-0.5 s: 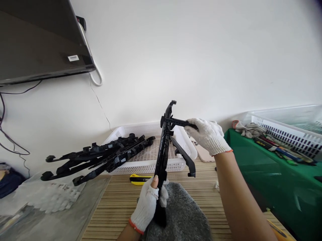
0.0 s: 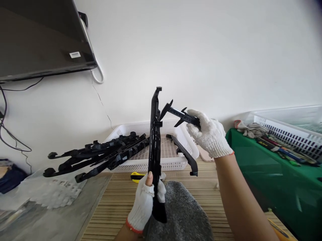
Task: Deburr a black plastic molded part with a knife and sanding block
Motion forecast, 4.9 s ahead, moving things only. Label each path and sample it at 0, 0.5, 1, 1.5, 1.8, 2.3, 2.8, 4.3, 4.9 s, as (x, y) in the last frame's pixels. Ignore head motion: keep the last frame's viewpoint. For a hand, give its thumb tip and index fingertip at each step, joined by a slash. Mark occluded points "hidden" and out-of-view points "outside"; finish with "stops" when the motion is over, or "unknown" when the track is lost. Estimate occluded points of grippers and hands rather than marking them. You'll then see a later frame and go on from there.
long black plastic molded part: (155, 149) (155, 152) (155, 152) (156, 153) (156, 153) (155, 152) (155, 152) (157, 151) (163, 152)
black caliper: (191, 120) (172, 133) (172, 133) (173, 133) (173, 135) (173, 135) hidden hidden (184, 143)
left hand: (151, 171)/(163, 179) (154, 171)/(162, 185) (155, 171)/(160, 185) (153, 171)/(159, 184) (155, 171)/(159, 183) (155, 171)/(160, 184) (155, 171)/(161, 181) (172, 186)/(169, 177) (174, 194)/(172, 185)
right hand: (190, 124)/(189, 112) (179, 135)/(169, 121) (175, 136)/(172, 126) (176, 136)/(172, 125) (178, 137)/(172, 131) (177, 137)/(176, 137) unknown

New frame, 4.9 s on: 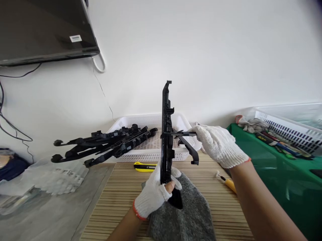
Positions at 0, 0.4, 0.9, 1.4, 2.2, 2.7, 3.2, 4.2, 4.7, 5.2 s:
long black plastic molded part: (167, 142) (165, 141) (167, 142) (167, 142) (165, 143) (162, 141) (161, 141) (160, 142) (162, 143) (162, 140)
black caliper: (187, 134) (186, 135) (186, 134) (185, 135) (183, 137) (181, 142) (178, 144) (179, 143) (179, 142) (182, 138)
left hand: (178, 179)/(175, 173) (177, 178)/(173, 171) (177, 178)/(174, 172) (177, 178)/(174, 171) (176, 176)/(172, 170) (174, 174)/(170, 167) (173, 175)/(169, 167) (178, 190)/(172, 173) (184, 194)/(175, 169) (171, 179)/(172, 170)
right hand: (198, 137)/(192, 132) (196, 131)/(192, 133) (195, 131)/(191, 135) (192, 130)/(190, 128) (187, 132)/(194, 127) (183, 136)/(197, 143) (180, 136)/(193, 144) (184, 134)/(192, 143) (186, 133)/(193, 142) (189, 130)/(196, 142)

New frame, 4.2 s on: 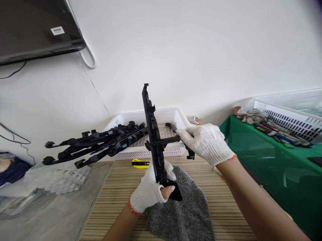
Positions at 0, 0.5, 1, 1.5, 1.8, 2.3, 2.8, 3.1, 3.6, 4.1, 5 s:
long black plastic molded part: (155, 139) (157, 140) (157, 137) (154, 142) (160, 144) (160, 144) (157, 146) (156, 146) (151, 138) (165, 107) (165, 107)
black caliper: (174, 139) (175, 138) (177, 134) (171, 141) (174, 142) (175, 142) (175, 151) (173, 150) (173, 146) (192, 122) (187, 125)
left hand: (174, 186)/(168, 170) (178, 191)/(171, 166) (165, 176)/(168, 167) (159, 179)/(166, 161) (160, 179)/(166, 161) (147, 160)/(165, 159) (148, 160)/(169, 166) (157, 164)/(169, 168) (164, 168)/(170, 163) (171, 142)/(173, 145) (175, 152)/(176, 148)
right hand: (179, 130)/(188, 139) (180, 128)/(189, 137) (184, 125)/(192, 137) (176, 133)/(186, 142) (184, 137)/(186, 140) (191, 139)/(183, 138) (187, 141)/(179, 145) (188, 140)/(182, 145) (185, 138)/(184, 141) (209, 118)/(205, 130) (194, 121)/(199, 135)

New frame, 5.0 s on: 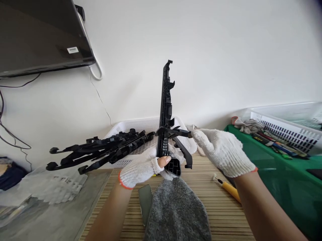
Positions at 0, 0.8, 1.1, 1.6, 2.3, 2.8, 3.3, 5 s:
long black plastic molded part: (166, 117) (165, 114) (166, 115) (151, 111) (161, 113) (162, 114) (163, 120) hidden
black caliper: (185, 134) (186, 135) (186, 136) (205, 125) (187, 133) (185, 135) (186, 138) (177, 152)
left hand: (174, 160)/(175, 156) (173, 159)/(173, 155) (174, 160)/(176, 155) (164, 144)/(165, 139) (174, 158)/(176, 146) (176, 160)/(179, 151) (178, 160)/(179, 161) unknown
right hand: (192, 131)/(197, 144) (196, 131)/(199, 144) (194, 129)/(199, 144) (209, 129)/(209, 130) (193, 132)/(194, 135) (197, 132)/(197, 138) (197, 129)/(202, 142) (173, 152)/(188, 158)

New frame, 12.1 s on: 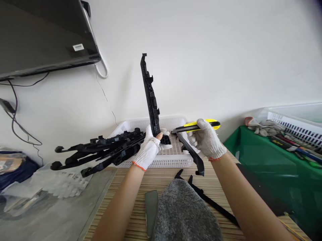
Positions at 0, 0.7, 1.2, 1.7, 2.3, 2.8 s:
long black plastic molded part: (152, 102) (155, 105) (158, 105) (158, 104) (160, 108) (161, 119)
yellow and black utility knife: (197, 127) (189, 132) (196, 128) (192, 130) (201, 129) (198, 129)
left hand: (164, 132)/(155, 121) (163, 132)/(156, 120) (164, 133)/(158, 120) (165, 133)/(159, 120) (172, 143)/(167, 125) (158, 126)/(162, 132)
right hand: (194, 120)/(188, 130) (181, 134)/(183, 142) (186, 131)/(187, 140) (183, 134)/(187, 141) (189, 127)/(186, 119) (197, 129)/(181, 119)

